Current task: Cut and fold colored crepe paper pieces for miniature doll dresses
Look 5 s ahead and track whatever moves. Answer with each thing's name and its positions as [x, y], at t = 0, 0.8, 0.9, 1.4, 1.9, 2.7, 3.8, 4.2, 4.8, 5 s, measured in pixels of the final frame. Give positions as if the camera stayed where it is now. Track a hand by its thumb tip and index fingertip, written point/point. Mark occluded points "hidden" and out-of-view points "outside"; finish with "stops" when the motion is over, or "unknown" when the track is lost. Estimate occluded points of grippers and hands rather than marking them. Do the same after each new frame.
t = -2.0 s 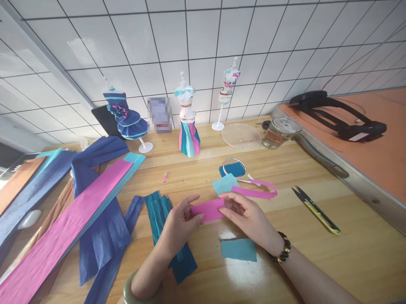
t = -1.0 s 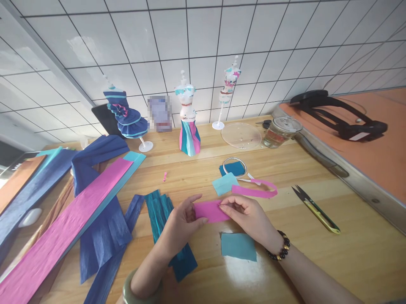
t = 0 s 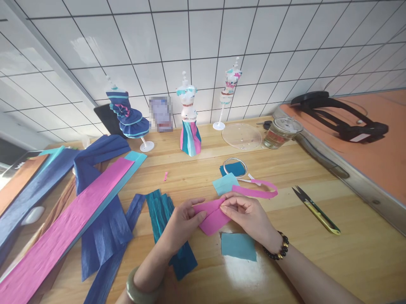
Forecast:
left hand: [210, 212]/[209, 201] [204, 204]/[205, 205] [203, 203]/[204, 206] [211, 214]/[207, 203] [209, 211]/[208, 202] [210, 214]/[212, 209] [183, 200]/[180, 195] [158, 201]/[155, 195] [160, 203]/[156, 204] [162, 196]/[157, 201]
right hand: [222, 207]/[221, 209] [221, 203]/[220, 206] [221, 203]/[220, 205] [221, 203]/[221, 204] [221, 204]/[221, 195] [222, 204]/[222, 195] [224, 206]/[217, 201] [224, 207]/[218, 205] [224, 207]/[220, 201] [226, 206]/[222, 198]

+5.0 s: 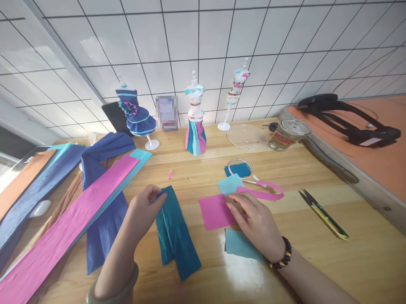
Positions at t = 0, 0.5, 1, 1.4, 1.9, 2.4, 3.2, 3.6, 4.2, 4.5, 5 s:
dark teal crepe paper strip: [177, 226] [213, 233] [217, 220] [218, 224] [222, 241] [218, 241] [214, 237] [216, 229] [217, 227] [223, 238] [224, 243]
left hand: [168, 194]/[163, 198] [196, 203]/[191, 201] [219, 220]/[219, 220] [218, 220]/[214, 222] [212, 219]/[219, 217] [210, 219]/[216, 217] [216, 220]/[214, 209] [219, 221]/[219, 207] [220, 222]/[218, 215] [225, 234]/[222, 233] [224, 241]/[215, 245]
right hand: [232, 206]/[227, 198] [224, 224]/[217, 202] [221, 216]/[220, 199] [219, 219]/[217, 219] [226, 219]/[221, 221] [229, 221]/[220, 223] [221, 220]/[215, 204] [220, 220]/[217, 200] [220, 218]/[217, 201] stops

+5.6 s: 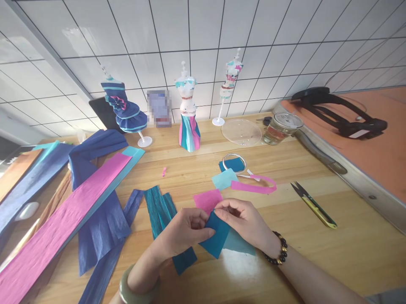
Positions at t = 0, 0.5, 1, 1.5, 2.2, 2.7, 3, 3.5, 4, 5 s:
dark teal crepe paper strip: [216, 236] [216, 237] [213, 235] [210, 227] [201, 218] [200, 216] [200, 215] [203, 218] [207, 226] [206, 230]
yellow and black thread snips: [314, 205] [314, 205] [314, 205] [299, 211] [277, 219] [237, 217] [238, 217] [238, 219] [235, 221] [231, 224]
left hand: [216, 232]/[214, 232] [217, 234]/[216, 232] [220, 221]/[214, 225] [213, 215]/[204, 225] [206, 208]/[207, 213] [203, 205]/[207, 208] [203, 204]/[206, 208] [205, 207]/[209, 208] [211, 214]/[214, 217] [211, 215]/[216, 215]
right hand: [216, 210]/[214, 215] [214, 213]/[216, 222] [215, 211]/[216, 220] [271, 187]/[265, 178] [276, 224]/[263, 208] [236, 224]/[227, 206] [237, 224]/[227, 206] [234, 224]/[226, 206] [232, 228]/[225, 206] [231, 231]/[222, 209]

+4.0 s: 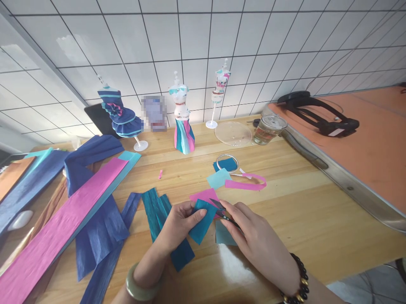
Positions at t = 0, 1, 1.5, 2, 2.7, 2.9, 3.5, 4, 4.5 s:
dark teal crepe paper strip: [203, 222] [202, 226] [203, 229] [203, 230] [204, 233] [204, 234] [204, 234] [204, 234] [191, 214]
yellow and black thread snips: [228, 215] [224, 218] [221, 219] [221, 219] [219, 219] [218, 219] [219, 220] [258, 206] [281, 205]
left hand: [206, 211]/[209, 213] [206, 211]/[211, 212] [209, 215]/[214, 217] [209, 216]/[212, 219] [211, 221]/[211, 226] [210, 222]/[211, 228] [212, 222]/[210, 229] [210, 223]/[209, 229] [195, 200]/[197, 204]
right hand: [225, 223]/[219, 203] [224, 225]/[216, 206] [223, 225]/[214, 206] [223, 227]/[214, 208] [222, 227]/[211, 207] [222, 227]/[211, 208] [225, 227]/[210, 212] [255, 211]/[250, 197] [284, 211]/[281, 199]

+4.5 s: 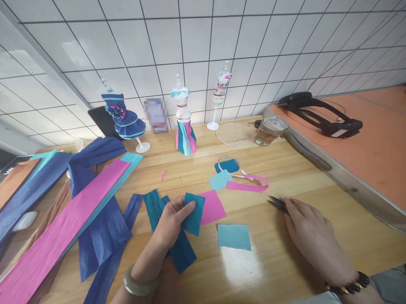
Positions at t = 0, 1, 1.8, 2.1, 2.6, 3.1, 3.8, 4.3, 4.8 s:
light blue crepe paper rectangle: [233, 236] [226, 248] [219, 228] stops
dark teal crepe paper strip: [193, 215] [191, 212] [201, 223] [208, 229] [210, 228] [227, 256] [242, 269] [191, 255] [183, 252]
small dark teal crepe paper piece: hidden hidden hidden hidden hidden [195, 202] [204, 220] [170, 200] [181, 202]
yellow and black thread snips: [284, 207] [295, 213] stops
left hand: [197, 202]/[199, 206] [195, 199]/[197, 203] [208, 213]/[209, 212] [212, 221]/[211, 216] [208, 215]/[209, 222] [193, 198]/[194, 202] [201, 214]/[204, 213] [167, 194]/[172, 193] [177, 196]/[180, 199]
right hand: [287, 213]/[284, 201] [227, 234]/[228, 243] [217, 212]/[211, 206] [218, 217]/[211, 217] [223, 218]/[218, 218] [237, 241]/[239, 246] [242, 237]/[237, 240] [202, 234]/[197, 236] [193, 246]/[185, 248]

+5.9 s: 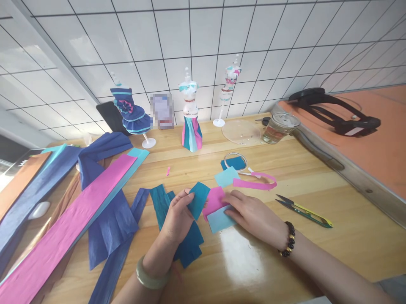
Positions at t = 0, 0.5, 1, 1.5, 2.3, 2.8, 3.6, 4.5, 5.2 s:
pink crepe paper rectangle: [214, 205] [213, 205] [219, 219] [220, 225] [220, 230] [221, 227] stops
light blue crepe paper rectangle: [220, 220] [220, 218] [226, 233] [228, 242] [230, 247] [231, 244] stops
small dark teal crepe paper piece: [199, 199] [200, 200] [202, 201] [202, 199] [202, 198] [202, 197] [205, 198] [214, 207] [218, 210]
left hand: [195, 194]/[195, 198] [197, 193]/[195, 196] [197, 195]/[197, 196] [200, 195]/[199, 197] [201, 195]/[199, 196] [203, 195]/[198, 194] [206, 198]/[203, 197] [212, 209]/[213, 198] [206, 207]/[203, 187]
right hand: [229, 209]/[221, 203] [224, 203]/[219, 205] [229, 221]/[225, 223] [231, 226]/[225, 228] [233, 232]/[228, 231] [231, 232]/[225, 226] [225, 225]/[225, 225] [227, 200]/[234, 202] [229, 202]/[230, 207]

